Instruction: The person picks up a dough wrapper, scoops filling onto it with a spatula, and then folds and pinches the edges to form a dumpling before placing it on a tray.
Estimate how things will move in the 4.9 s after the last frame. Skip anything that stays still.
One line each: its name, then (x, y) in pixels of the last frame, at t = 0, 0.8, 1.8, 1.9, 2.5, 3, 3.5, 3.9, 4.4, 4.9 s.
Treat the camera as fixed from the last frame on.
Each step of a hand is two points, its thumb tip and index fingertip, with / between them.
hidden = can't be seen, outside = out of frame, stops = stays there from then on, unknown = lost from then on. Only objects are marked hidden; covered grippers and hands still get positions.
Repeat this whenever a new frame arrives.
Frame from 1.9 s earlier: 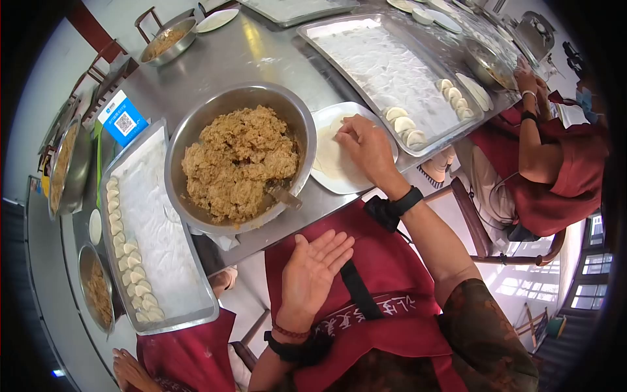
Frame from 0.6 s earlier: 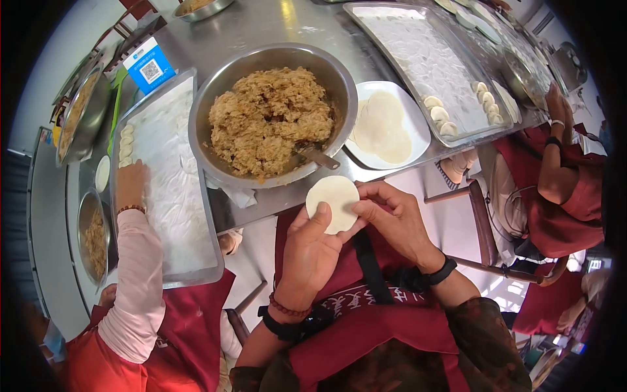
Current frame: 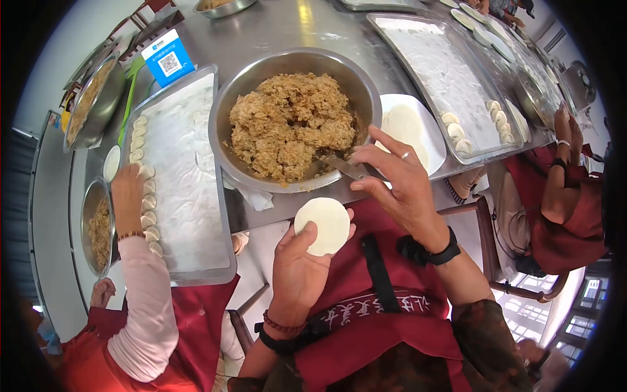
round dough wrapper / dumpling: (322, 226) hidden hidden (325, 229) (322, 229) (319, 229) (315, 229) (314, 230) (313, 228) (303, 227)
flat metal filling spatula: (345, 168) (348, 139) (371, 136) (372, 136) (337, 151) (324, 151) (302, 146) (319, 85) (334, 128) (343, 156)
right hand: (358, 184)/(362, 158) (346, 143)/(341, 133) (374, 141)/(370, 132) (374, 142)/(369, 133) (341, 153)/(339, 148) (327, 155)/(325, 153) (307, 150)/(304, 146) (325, 94)/(321, 90) (337, 126)/(328, 124) (346, 154)/(337, 151)

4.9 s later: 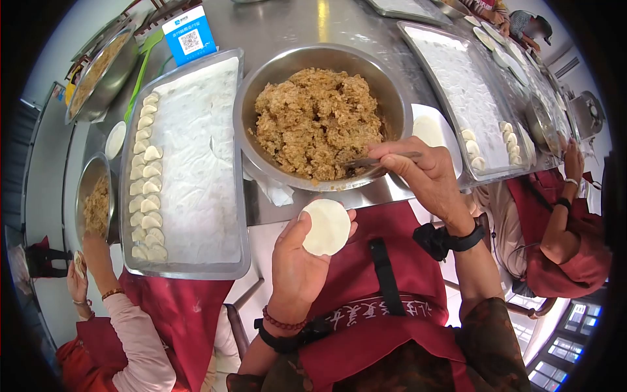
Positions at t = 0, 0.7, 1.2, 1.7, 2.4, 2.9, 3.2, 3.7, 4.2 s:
round dough wrapper / dumpling: (324, 226) (317, 216) (306, 213) (306, 215) (311, 221) (308, 220) (317, 222) (332, 222) (343, 227)
flat metal filling spatula: (378, 161) (369, 161) (359, 185) (350, 233) (351, 232) (348, 246) (346, 249) (387, 173) (379, 173)
left hand: (303, 214)/(326, 203) (288, 199)/(315, 183) (270, 194)/(300, 176) (265, 202)/(301, 184) (275, 208)/(307, 194) (270, 209)/(301, 195) (275, 209)/(309, 192) (293, 206)/(330, 196) (302, 210)/(341, 199)
right hand: (386, 159)/(375, 154) (388, 154)/(372, 154) (391, 191)/(379, 180) (373, 263)/(369, 253) (369, 263)/(368, 252) (368, 274)/(364, 265) (366, 277)/(364, 269) (394, 179)/(395, 171) (394, 191)/(405, 169)

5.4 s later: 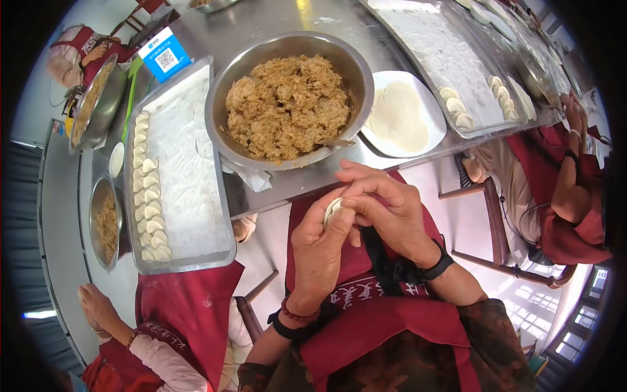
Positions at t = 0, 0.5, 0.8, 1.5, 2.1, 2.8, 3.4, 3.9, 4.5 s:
round dough wrapper / dumpling: (334, 211) (337, 198) (338, 201) (346, 209) (350, 211) (350, 233) (344, 231) (334, 225) (338, 232)
left hand: (347, 208)/(347, 185) (325, 212)/(332, 181) (336, 213)/(337, 181) (352, 218)/(344, 184) (353, 216)/(344, 180) (332, 216)/(358, 203) (312, 208)/(352, 209) (303, 200)/(353, 193) (309, 201)/(358, 201)
right hand: (351, 201)/(348, 192) (360, 196)/(347, 180) (361, 192)/(349, 185) (361, 198)/(355, 190) (363, 204)/(357, 201) (363, 216)/(358, 216) (353, 230)/(345, 219) (347, 224)/(344, 214) (346, 237)/(336, 224)

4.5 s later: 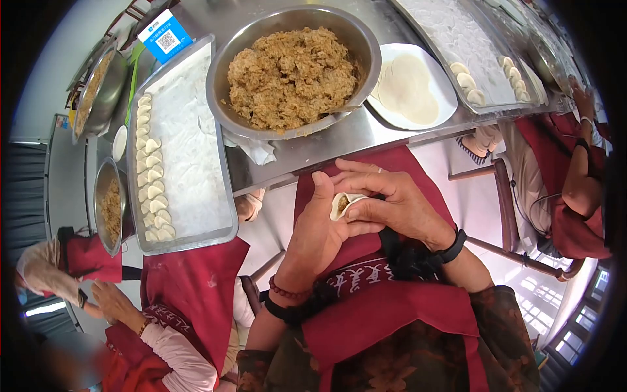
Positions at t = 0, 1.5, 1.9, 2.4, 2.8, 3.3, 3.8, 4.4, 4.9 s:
round dough wrapper / dumpling: (344, 205) (350, 201) (358, 191) (362, 194) (356, 202) (357, 203) (358, 201) (354, 190) (357, 198)
left hand: (313, 171)/(366, 173) (324, 171)/(368, 168) (325, 175)/(362, 169) (336, 179)/(367, 176) (316, 173)/(371, 176) (318, 173)/(366, 168) (316, 171)/(363, 164) (332, 178)/(356, 167) (341, 186)/(360, 174)
right hand: (353, 211)/(342, 196) (353, 199)/(349, 191) (356, 192)/(352, 187) (353, 199)/(351, 177) (359, 199)/(350, 191) (353, 205)/(346, 194) (353, 201)/(344, 190) (353, 196)/(346, 184) (357, 194)/(350, 185)

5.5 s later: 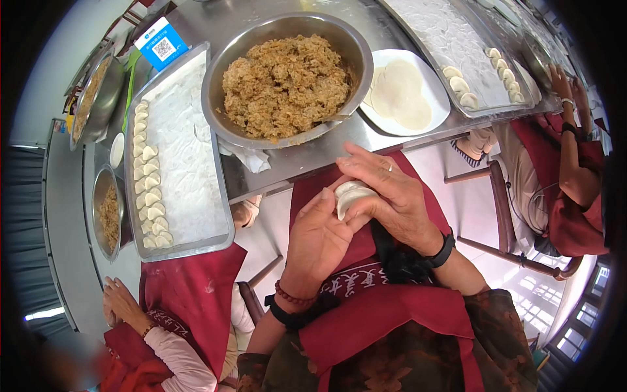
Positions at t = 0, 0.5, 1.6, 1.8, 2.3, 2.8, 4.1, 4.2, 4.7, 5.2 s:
round dough wrapper / dumpling: (352, 197) (345, 196) (340, 181) (342, 177) (362, 187) (383, 174) (440, 66) (439, 65) (443, 59) (443, 59)
left hand: (325, 187)/(349, 173) (317, 185)/(347, 167) (297, 170)/(338, 155) (296, 163)/(343, 150) (326, 151)/(380, 158) (342, 140)/(395, 154) (360, 143)/(381, 159) (359, 144)/(382, 159) (338, 156)/(368, 162) (330, 165)/(359, 169)
right hand: (350, 203)/(343, 184) (349, 210)/(342, 165) (358, 189)/(367, 173) (364, 184)/(371, 153) (367, 209)/(358, 195) (399, 166)/(392, 162) (438, 58)/(435, 58) (440, 58)/(435, 57) (425, 75)/(421, 60) (382, 108)/(381, 97)

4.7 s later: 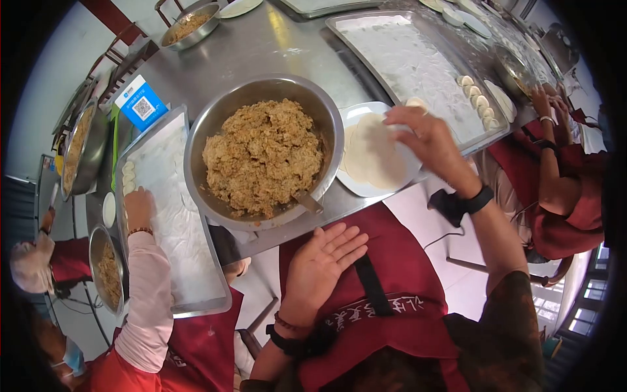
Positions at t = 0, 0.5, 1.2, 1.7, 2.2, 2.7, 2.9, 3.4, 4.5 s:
flat metal filling spatula: (307, 201) (307, 201) (307, 201) (307, 201) (307, 201) (304, 170) (303, 110) (291, 125) (275, 171)
round dough wrapper: (370, 152) (370, 152) (384, 172) (318, 247) (286, 260) (278, 262) (282, 261) (284, 261) (274, 262)
left hand: (316, 229)/(345, 227) (310, 236)/(337, 233) (315, 233)/(344, 232) (309, 245)/(324, 228) (273, 256)/(282, 237) (259, 254)/(274, 241) (262, 252)/(279, 240) (262, 252)/(280, 240) (252, 254)/(270, 241)
right hand: (395, 136)/(391, 121) (355, 172)/(353, 162) (398, 157)/(376, 153) (358, 224)/(348, 218) (308, 222)/(308, 198) (313, 169)/(312, 162) (309, 109)/(306, 101) (294, 124)/(294, 117) (272, 167)/(272, 166)

